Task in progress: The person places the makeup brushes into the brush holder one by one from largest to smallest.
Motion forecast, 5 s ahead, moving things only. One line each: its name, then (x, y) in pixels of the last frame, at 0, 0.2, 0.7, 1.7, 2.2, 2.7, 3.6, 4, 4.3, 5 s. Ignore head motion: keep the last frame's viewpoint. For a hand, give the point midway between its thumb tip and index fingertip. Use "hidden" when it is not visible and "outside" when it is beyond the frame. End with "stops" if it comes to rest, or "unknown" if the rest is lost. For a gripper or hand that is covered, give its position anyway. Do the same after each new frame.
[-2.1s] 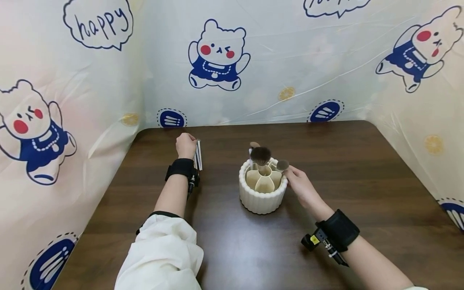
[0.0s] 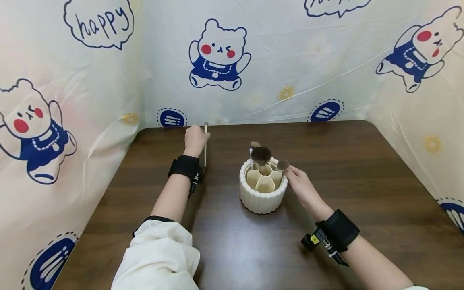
white brush with small brown head: (206, 145) (211, 135) (235, 140) (248, 168) (250, 170) (248, 170) (247, 171) (243, 174) (243, 174) (244, 169)
left hand: (200, 137) (205, 127) (228, 130) (249, 168) (250, 170) (250, 170) (244, 171) (239, 171) (237, 172) (235, 181)

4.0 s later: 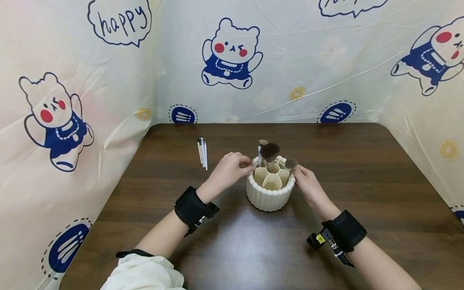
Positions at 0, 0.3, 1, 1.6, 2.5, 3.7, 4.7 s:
left hand: (248, 168) (246, 169) (244, 178) (243, 171) (245, 172) (243, 168) (243, 167)

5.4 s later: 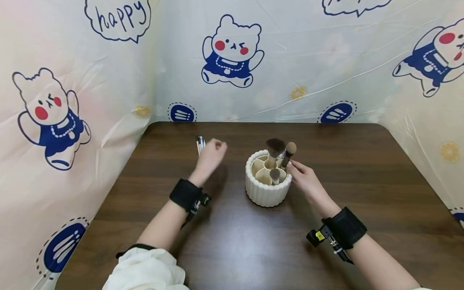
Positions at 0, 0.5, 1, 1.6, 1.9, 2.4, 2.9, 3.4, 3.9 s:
thin lavender brush: hidden hidden hidden hidden hidden (207, 148) (223, 123) (258, 128) (266, 146)
left hand: (217, 143) (191, 138) (192, 143) (194, 144) (196, 142) (201, 141) (218, 115) (252, 125) (258, 148)

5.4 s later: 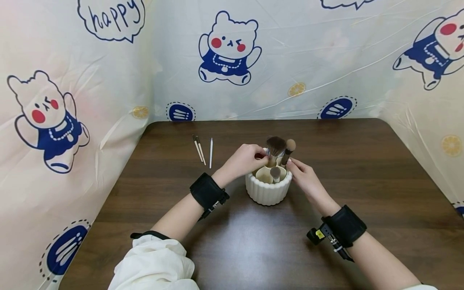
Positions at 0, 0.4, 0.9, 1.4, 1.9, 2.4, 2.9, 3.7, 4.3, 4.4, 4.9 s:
thin lavender brush: (265, 156) (266, 156) (258, 150) stops
cream brush with pointed dark tip: (198, 148) (198, 148) (198, 148) (198, 148) (198, 148) (198, 148) (198, 148) (196, 141) (223, 118) (230, 120) (254, 139)
left hand: (260, 160) (259, 160) (251, 146) (201, 125) (185, 143) (191, 146) (190, 146) (188, 141) (220, 121) (227, 124) (249, 139)

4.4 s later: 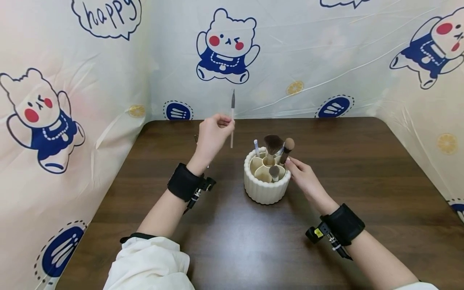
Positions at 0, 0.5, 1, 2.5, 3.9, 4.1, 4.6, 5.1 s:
cream brush with pointed dark tip: (233, 118) (256, 136) (265, 147) (265, 152) stops
left hand: (226, 123) (248, 138) (255, 150) stops

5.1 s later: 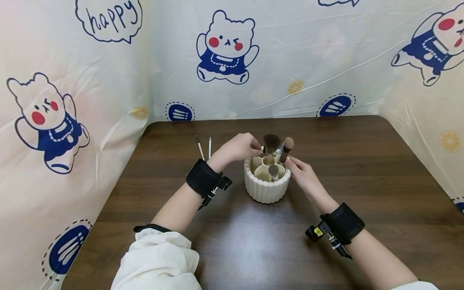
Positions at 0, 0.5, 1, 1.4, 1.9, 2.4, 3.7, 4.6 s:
cream brush with brown ferrule: (200, 148) (200, 148) (200, 148) (200, 148) (197, 149) (195, 150) (244, 144) (254, 159)
left hand: (255, 153) (220, 134) (186, 136) (190, 141) (190, 145) (189, 145) (247, 138) (249, 166)

